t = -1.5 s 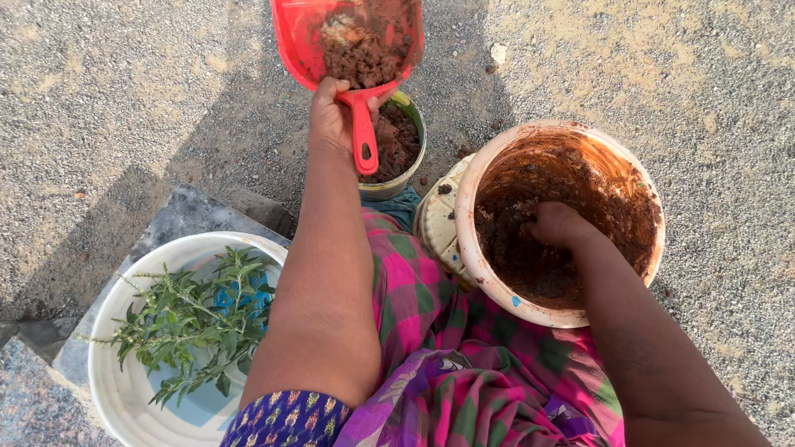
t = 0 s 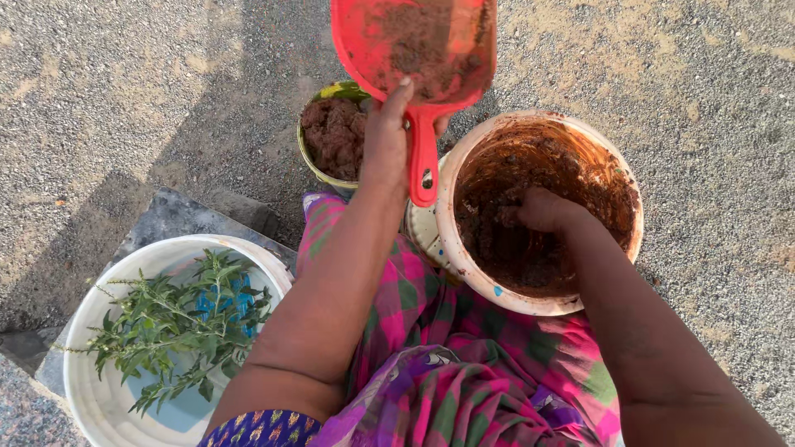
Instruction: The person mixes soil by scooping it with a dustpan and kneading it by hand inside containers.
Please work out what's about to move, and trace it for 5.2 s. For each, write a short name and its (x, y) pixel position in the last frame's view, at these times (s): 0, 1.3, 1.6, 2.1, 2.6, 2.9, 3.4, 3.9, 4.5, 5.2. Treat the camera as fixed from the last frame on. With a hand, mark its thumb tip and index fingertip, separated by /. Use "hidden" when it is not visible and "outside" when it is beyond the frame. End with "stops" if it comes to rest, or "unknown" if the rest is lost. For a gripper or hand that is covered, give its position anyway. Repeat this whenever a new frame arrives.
red plastic dustpan: (416, 56) (465, 83) (466, 83) (463, 83) (496, 98) (499, 105) (499, 104) (479, 97) (490, 93) (495, 92)
left hand: (405, 83)/(402, 75) (467, 127)/(444, 106) (466, 130)/(442, 105) (461, 127)/(441, 107) (471, 127)/(466, 116) (477, 135)/(476, 115) (469, 135)/(468, 116) (458, 137)/(449, 114) (473, 135)/(461, 107) (474, 137)/(462, 107)
right hand: (504, 213)/(509, 201) (463, 200)/(460, 213) (465, 204)/(461, 219) (480, 199)/(471, 216) (642, 94)/(601, 93) (565, 67)/(547, 72) (559, 90)/(559, 62) (522, 215)/(515, 216) (474, 224)/(467, 222) (474, 235)/(466, 236)

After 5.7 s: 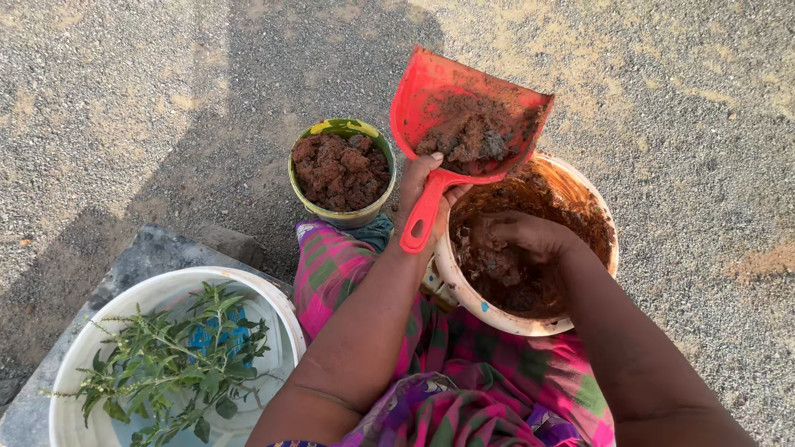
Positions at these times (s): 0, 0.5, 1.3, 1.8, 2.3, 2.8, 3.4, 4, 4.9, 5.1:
red plastic dustpan: (467, 122) (463, 119) (489, 149) (484, 146) (489, 152) (481, 143) (479, 135) (482, 137) (495, 143) (495, 144)
left hand: (435, 158)/(434, 146) (420, 145)/(429, 142) (446, 158)/(450, 157) (451, 158)/(455, 143) (453, 158)/(457, 154) (437, 149)/(436, 156) (434, 146)/(432, 151) (442, 143)/(440, 147) (464, 152)/(468, 144) (471, 154)/(474, 143)
right hand: (492, 234)/(483, 232) (578, 186)/(564, 180) (605, 111)/(579, 117) (515, 179)/(511, 138) (517, 178)/(515, 147) (612, 163)/(605, 139) (557, 165)/(553, 158) (563, 178)/(566, 162) (506, 185)/(527, 147) (483, 185)/(492, 134)

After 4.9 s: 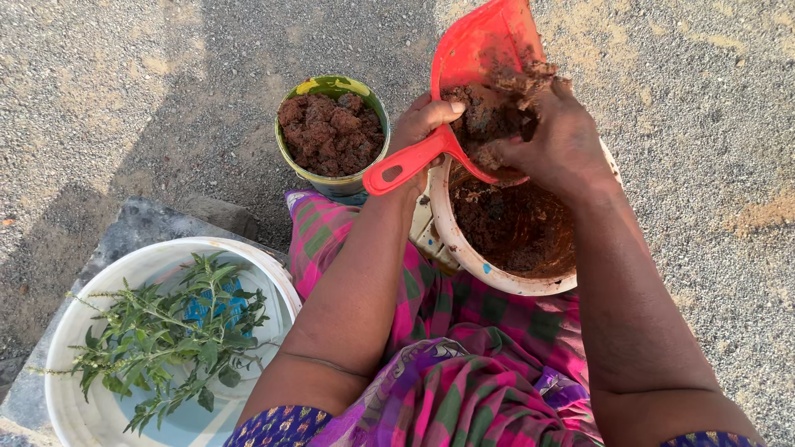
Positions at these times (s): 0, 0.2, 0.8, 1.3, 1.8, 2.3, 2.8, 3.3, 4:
red plastic dustpan: (484, 97) (485, 97) (491, 109) (486, 97) (484, 101) (463, 102) (495, 111) (381, 66) (297, 97)
left hand: (451, 108)/(456, 99) (458, 110)/(462, 98) (461, 113)/(466, 97) (451, 109)/(457, 91) (452, 115)/(458, 93) (427, 106)/(433, 89) (475, 153)/(469, 103) (333, 70)/(341, 74) (286, 126)/(283, 126)
right hand: (497, 142)/(519, 99) (472, 144)/(480, 87) (595, 127)/(581, 103) (481, 148)/(495, 113) (504, 164)/(512, 131) (538, 195)/(532, 169) (468, 181)/(472, 150) (540, 190)/(533, 170) (536, 200)/(533, 184)

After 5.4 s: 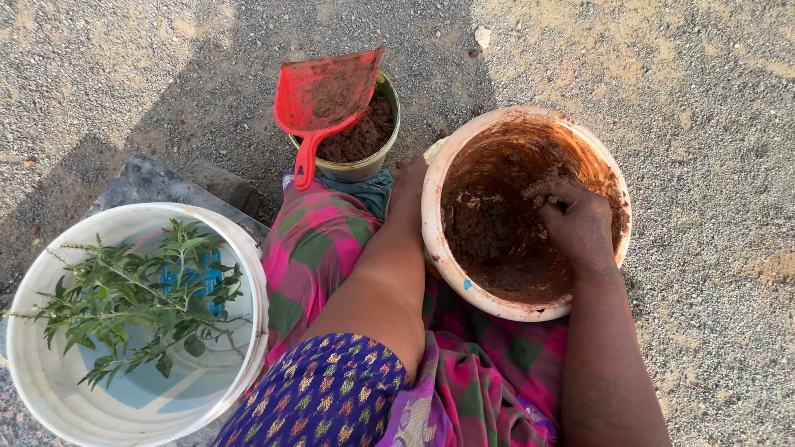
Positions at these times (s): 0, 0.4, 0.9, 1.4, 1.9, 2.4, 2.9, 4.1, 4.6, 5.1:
red plastic dustpan: (327, 97) (327, 97) (327, 97) (327, 97) (327, 97) (327, 97) (327, 97) (327, 97) (327, 97) (365, 81)
mud-smeared white pot: (527, 214) (527, 214) (527, 214) (527, 214) (527, 214) (521, 205) (526, 226) (514, 185) (519, 188) (557, 175)
left hand: (426, 168)/(419, 162) (423, 168)/(409, 159) (429, 176)/(408, 172) (438, 81)/(429, 55) (458, 107)/(466, 87) (400, 238)/(421, 216) (435, 225)/(449, 215) (421, 223)/(433, 214) (408, 204)/(417, 198) (370, 97)/(316, 81)
right hand: (544, 206)/(541, 187) (544, 205)/(538, 186) (540, 209)/(535, 187) (545, 193)/(538, 176) (663, 174)/(670, 155) (635, 192)/(631, 182) (573, 193)/(567, 188) (544, 193)/(540, 193) (633, 171)/(628, 174) (580, 137)/(567, 115)

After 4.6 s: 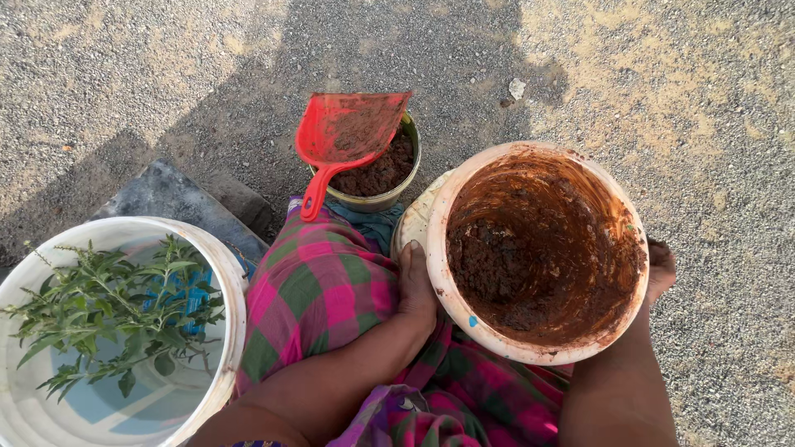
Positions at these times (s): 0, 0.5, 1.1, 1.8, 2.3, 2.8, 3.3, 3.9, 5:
red plastic dustpan: (348, 130) (388, 117) (386, 123) (337, 150) (336, 168) (346, 171) (338, 160) (342, 169) (336, 167)
mud-smeared white pot: (538, 252) (583, 273) stops
left hand: (414, 250)/(426, 243) (385, 138)/(333, 114) (367, 156)/(368, 156) (291, 153)/(272, 156) (297, 169)/(283, 175) (307, 171)/(288, 178) (298, 174)/(283, 183) (301, 169)/(296, 176) (302, 175)/(294, 183)
right hand: (676, 253)/(669, 255) (608, 220)/(598, 192) (558, 235)/(551, 211) (416, 152)/(422, 129) (408, 187)/(415, 133) (393, 188)/(400, 153) (332, 185)/(312, 162) (414, 161)/(440, 153) (337, 160)/(345, 145)

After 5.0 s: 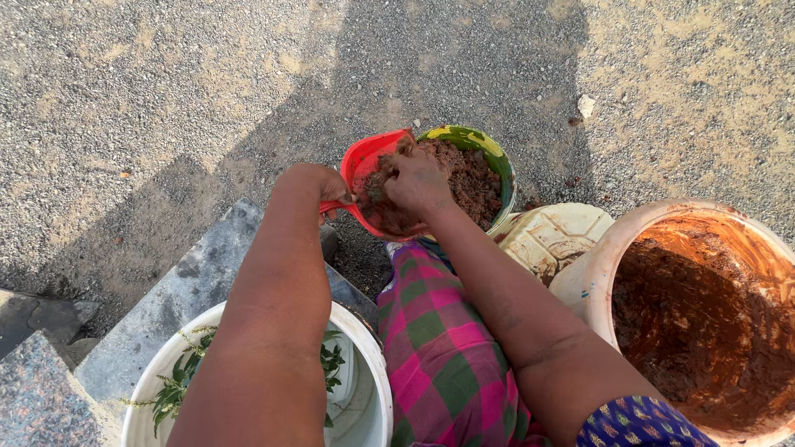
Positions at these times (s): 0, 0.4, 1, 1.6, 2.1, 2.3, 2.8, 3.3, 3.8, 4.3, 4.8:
red plastic dustpan: (379, 183) (392, 189) (393, 191) (381, 177) (407, 143) (474, 147) (581, 224) (578, 241) (582, 246) (605, 255) (606, 262)
left hand: (353, 200)/(343, 208) (355, 206)/(339, 216) (361, 195)/(349, 206) (351, 180)/(347, 185) (361, 161)/(360, 154) (421, 166)/(424, 157) (521, 238)/(524, 224) (501, 254)/(510, 233) (508, 255)/(513, 245) (540, 252)/(526, 233) (535, 254)/(520, 251)
right hand: (393, 183)/(397, 164) (436, 165)/(438, 150) (452, 191)/(469, 175) (437, 195)/(453, 177) (479, 159)/(495, 133) (565, 173)/(593, 146) (684, 266)/(708, 248) (733, 264)/(739, 233) (723, 280)/(730, 243) (669, 287)/(683, 250) (713, 267)/(718, 245)

